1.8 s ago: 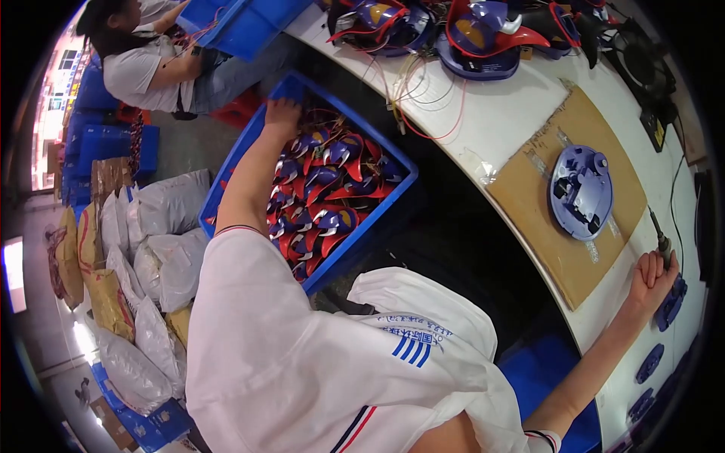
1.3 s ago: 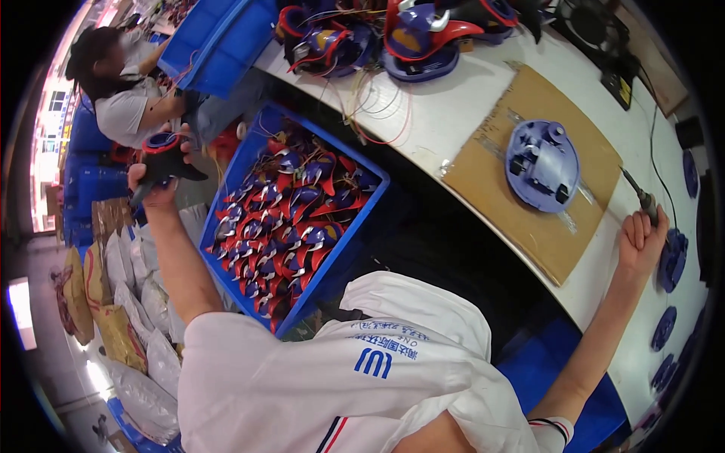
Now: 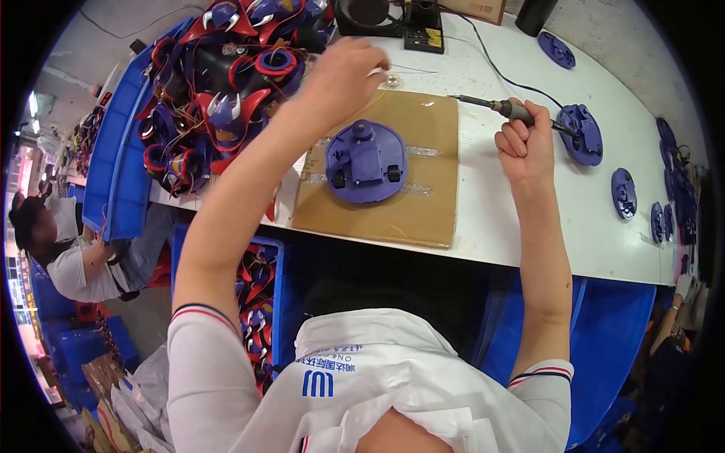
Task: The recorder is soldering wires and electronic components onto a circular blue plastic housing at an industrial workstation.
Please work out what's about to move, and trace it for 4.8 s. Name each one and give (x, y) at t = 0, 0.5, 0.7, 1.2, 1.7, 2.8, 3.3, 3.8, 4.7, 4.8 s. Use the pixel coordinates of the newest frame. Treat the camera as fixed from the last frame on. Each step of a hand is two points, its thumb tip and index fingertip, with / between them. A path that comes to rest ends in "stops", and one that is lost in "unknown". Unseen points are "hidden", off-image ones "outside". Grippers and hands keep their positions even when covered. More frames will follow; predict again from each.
soldering iron: (513, 110) (506, 117) (481, 126) (443, 149) (435, 154) (442, 150) (446, 148) (460, 141) (476, 129) (477, 128)
black, red and purple toy figure with wires: (245, 160) (249, 180) stops
left hand: (381, 75)/(382, 69) (385, 47)/(383, 45) (324, 113)/(324, 109) (341, 200)/(335, 200) (348, 201)/(344, 205) (349, 199)/(347, 204) (351, 200)/(347, 204) (348, 202)/(346, 202) (285, 54)/(281, 53) (276, 42)/(267, 41)
right hand: (529, 103)/(515, 98) (522, 106)/(504, 102) (497, 111)/(476, 112) (461, 129)/(438, 136) (452, 131)/(430, 139) unknown

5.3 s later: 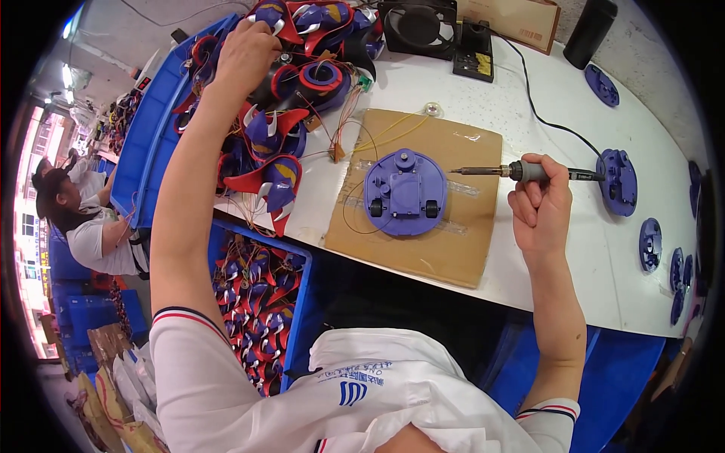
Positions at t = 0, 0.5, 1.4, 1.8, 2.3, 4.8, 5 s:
soldering iron: (527, 171) (523, 169) (518, 169) (506, 164) stops
left hand: (278, 49)/(276, 45) (292, 61)/(282, 61) (330, 82)/(340, 87) (364, 138)/(384, 160) (396, 184)/(397, 182) (406, 181)/(402, 187) (406, 180)/(402, 186)
right hand: (549, 158)/(526, 155) (545, 155)/(524, 154) (537, 158)/(518, 157) (526, 153)/(506, 153) (515, 151)/(494, 152) stops

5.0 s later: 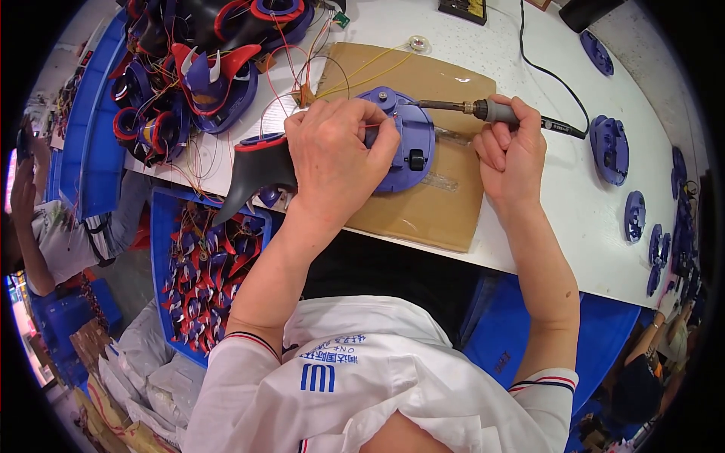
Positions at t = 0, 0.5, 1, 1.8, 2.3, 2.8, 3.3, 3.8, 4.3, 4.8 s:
soldering iron: (496, 111) (515, 110) (526, 111) (532, 113) (532, 110) (533, 113) (522, 110) (503, 97) (470, 93) (504, 92)
round blue plastic housing: (392, 140) (392, 140) (391, 144) (359, 142) (380, 131) outside (161, 76) hidden hidden hidden
black, red and purple toy figure with wires: (259, 168) (259, 168) (259, 168) (259, 168) (365, 141) (194, 4) (142, 88) (158, 82) stops
round blue plastic housing: (609, 149) (609, 149) (609, 149) (609, 149) (609, 149) (609, 149) (609, 149) (609, 149) (598, 146) (590, 134)
round blue plastic housing: (634, 216) (634, 216) (634, 216) (634, 216) (634, 216) (634, 216) (634, 216) (634, 216) (638, 224) (604, 215)
left hand: (383, 126)/(379, 133) (393, 132)/(374, 103) (414, 181)/(365, 103) (280, 149)/(225, 112) (384, 149)/(367, 52) outside (169, 82)/(140, 52) (602, 194)/(631, 149) (626, 225)/(632, 193) (610, 105)/(605, 64)
right hand: (518, 101)/(493, 98) (532, 102)/(511, 95) (543, 104)/(523, 97) (549, 103)/(532, 95) (549, 102)/(532, 95) (550, 105)/(534, 96) (540, 103)/(524, 94) (499, 107)/(502, 99) (474, 88)/(458, 95) (475, 82)/(447, 96)

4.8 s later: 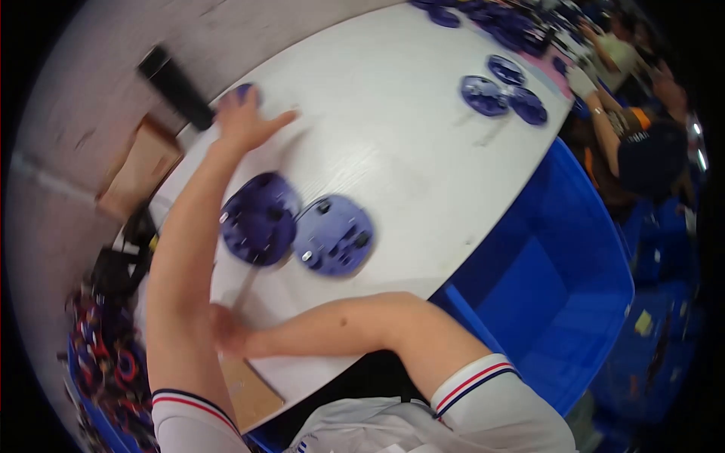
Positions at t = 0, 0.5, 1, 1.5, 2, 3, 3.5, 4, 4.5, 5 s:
soldering iron: (204, 301) (202, 287) (199, 269) (218, 243) (208, 255) (196, 272) (221, 258) (222, 238) (208, 286) (207, 287)
round blue plastic housing: (242, 99) (318, 143) stops
round blue plastic housing: (484, 95) (484, 95) (465, 95) (445, 86) (424, 145) (207, 372) (198, 379) (197, 392) stops
left hand: (290, 119)/(254, 96) (462, 121)/(458, 72) (534, 144)/(526, 103) (516, 158)/(507, 126) (454, 154)/(442, 125) (242, 388)/(184, 366) (231, 388)/(179, 375) outside (270, 451)/(256, 450) outside
right hand: (189, 326)/(203, 330) (188, 308)/(196, 317) (307, 303)/(310, 300) (295, 265)/(294, 257) (234, 264)/(238, 267) (192, 257)/(190, 269) (216, 247)/(212, 254) (219, 228)/(220, 237) (204, 273)/(201, 279) unknown

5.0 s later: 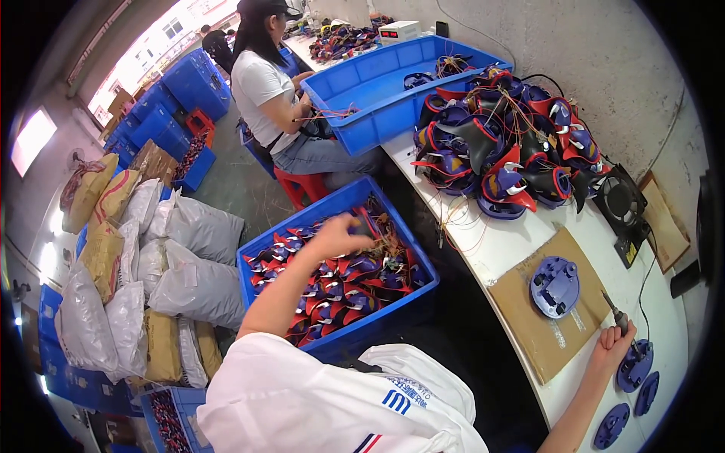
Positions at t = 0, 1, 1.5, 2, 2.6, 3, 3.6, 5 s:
soldering iron: (621, 319) (621, 318) (622, 317) (638, 326) (639, 331) (641, 331) (637, 327) (631, 328)
black, red and purple toy figure with wires: hidden (326, 195) (407, 139) (513, 202) (474, 217) stops
left hand: (364, 246)/(355, 236) (307, 189)/(330, 179) (386, 124)/(442, 93) (501, 219)/(529, 193) (571, 321)/(597, 299) (600, 293)/(600, 297) (536, 181)/(533, 192) (551, 122)/(561, 120)

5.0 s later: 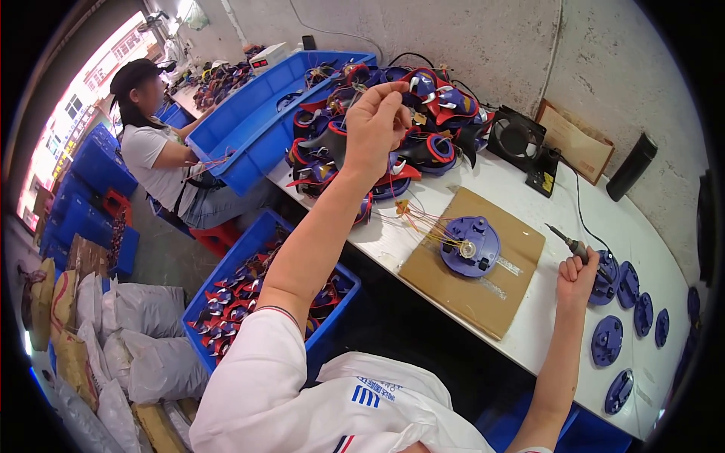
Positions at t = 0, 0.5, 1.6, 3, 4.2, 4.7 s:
soldering iron: (578, 249) (582, 253) (578, 249) (547, 254) (520, 260) (523, 259)
left hand: (398, 97)/(408, 91) (410, 92)/(412, 92) (415, 93)/(422, 96) (435, 248)/(438, 245) unknown
right hand: (589, 246)/(583, 243) (594, 249)/(586, 245) (590, 243)/(583, 243) (563, 246)/(549, 243) (537, 249)/(520, 247) unknown

